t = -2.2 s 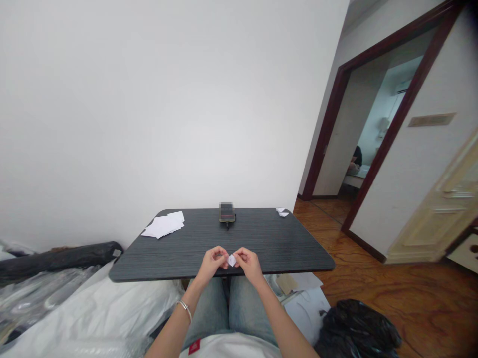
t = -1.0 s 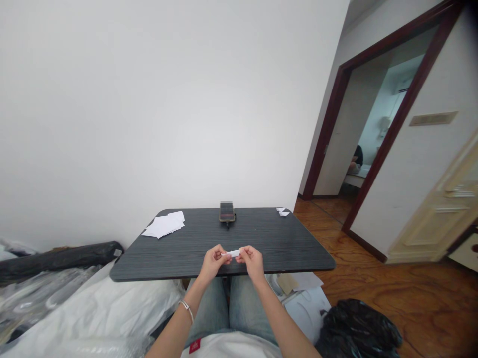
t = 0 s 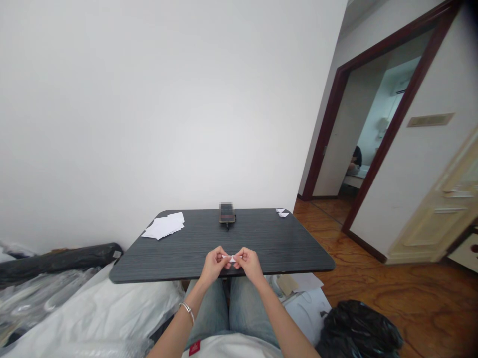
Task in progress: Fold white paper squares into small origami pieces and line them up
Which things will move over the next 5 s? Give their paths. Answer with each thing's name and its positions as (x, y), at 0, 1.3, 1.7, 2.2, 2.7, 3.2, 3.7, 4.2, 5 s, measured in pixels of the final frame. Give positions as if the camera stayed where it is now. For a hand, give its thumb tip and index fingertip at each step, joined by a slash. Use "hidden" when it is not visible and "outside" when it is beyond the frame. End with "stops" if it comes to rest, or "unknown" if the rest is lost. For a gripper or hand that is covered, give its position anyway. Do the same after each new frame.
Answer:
left hand: (232, 257)/(227, 258) (231, 256)/(232, 251) (231, 256)/(232, 253) (229, 254)/(231, 253) (229, 255)/(231, 256) (227, 253)/(231, 252) (228, 254)/(231, 252) (231, 257)/(232, 249) (231, 259)/(234, 248)

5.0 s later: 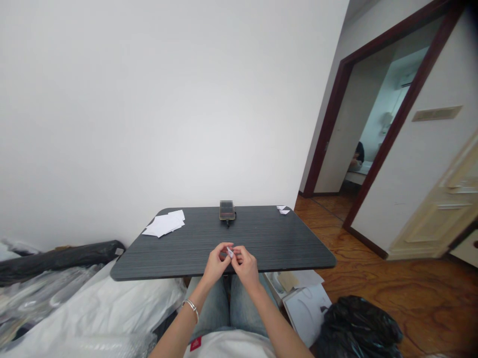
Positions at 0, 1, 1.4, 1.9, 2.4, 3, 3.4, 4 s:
right hand: (234, 255)/(232, 251) (232, 255)/(231, 250) (232, 255)/(232, 249) (232, 254)/(232, 250) (233, 253)/(234, 249) (234, 255)/(234, 259) (234, 254)/(235, 260) (235, 249)/(235, 254)

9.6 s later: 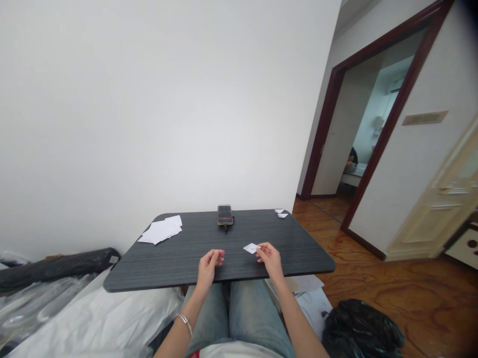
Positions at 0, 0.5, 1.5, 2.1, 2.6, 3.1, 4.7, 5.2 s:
small white origami boat: (251, 248) (288, 236) hidden (287, 219) (286, 219) (286, 220) hidden (286, 221)
right hand: (256, 249)/(258, 248) (292, 235)/(293, 236) unknown

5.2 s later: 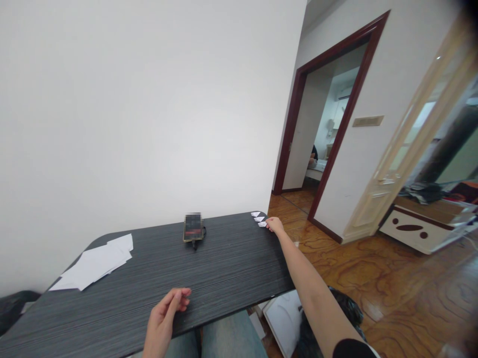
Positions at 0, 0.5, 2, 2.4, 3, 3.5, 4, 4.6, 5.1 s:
white paper sheet: hidden hidden hidden hidden (83, 274) (89, 268) (171, 295) (197, 303) (190, 301)
left hand: (183, 293)/(190, 293) (184, 293)/(190, 293) (202, 310)/(201, 285) (142, 301)/(129, 279) (93, 288)/(90, 279) (71, 292)/(81, 278) (147, 303)/(159, 296) (183, 303)/(198, 294) (179, 292)/(195, 285)

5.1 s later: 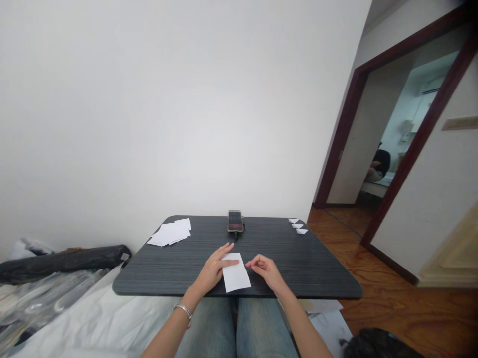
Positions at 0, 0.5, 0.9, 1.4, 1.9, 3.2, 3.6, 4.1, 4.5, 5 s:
white paper sheet: (235, 272) (239, 266) (241, 267) (239, 262) (239, 262) (239, 265) (239, 266) (238, 266) (242, 267) (252, 274)
left hand: (227, 263)/(240, 262) (222, 257)/(225, 240) (236, 271)/(241, 265) (235, 268)/(239, 268) (233, 266)/(230, 271) (233, 265)/(234, 258) (232, 264)/(235, 260) (231, 263)/(233, 259) (235, 266)/(234, 256) (244, 272)/(241, 261)
right hand: (251, 265)/(251, 266) (247, 266)/(246, 264) (248, 266)/(246, 264) (245, 268)/(244, 271) (246, 266)/(248, 272) (247, 266)/(248, 268) (247, 265)/(250, 269) (248, 265)/(251, 267) (250, 266)/(254, 274) (263, 273)/(268, 287)

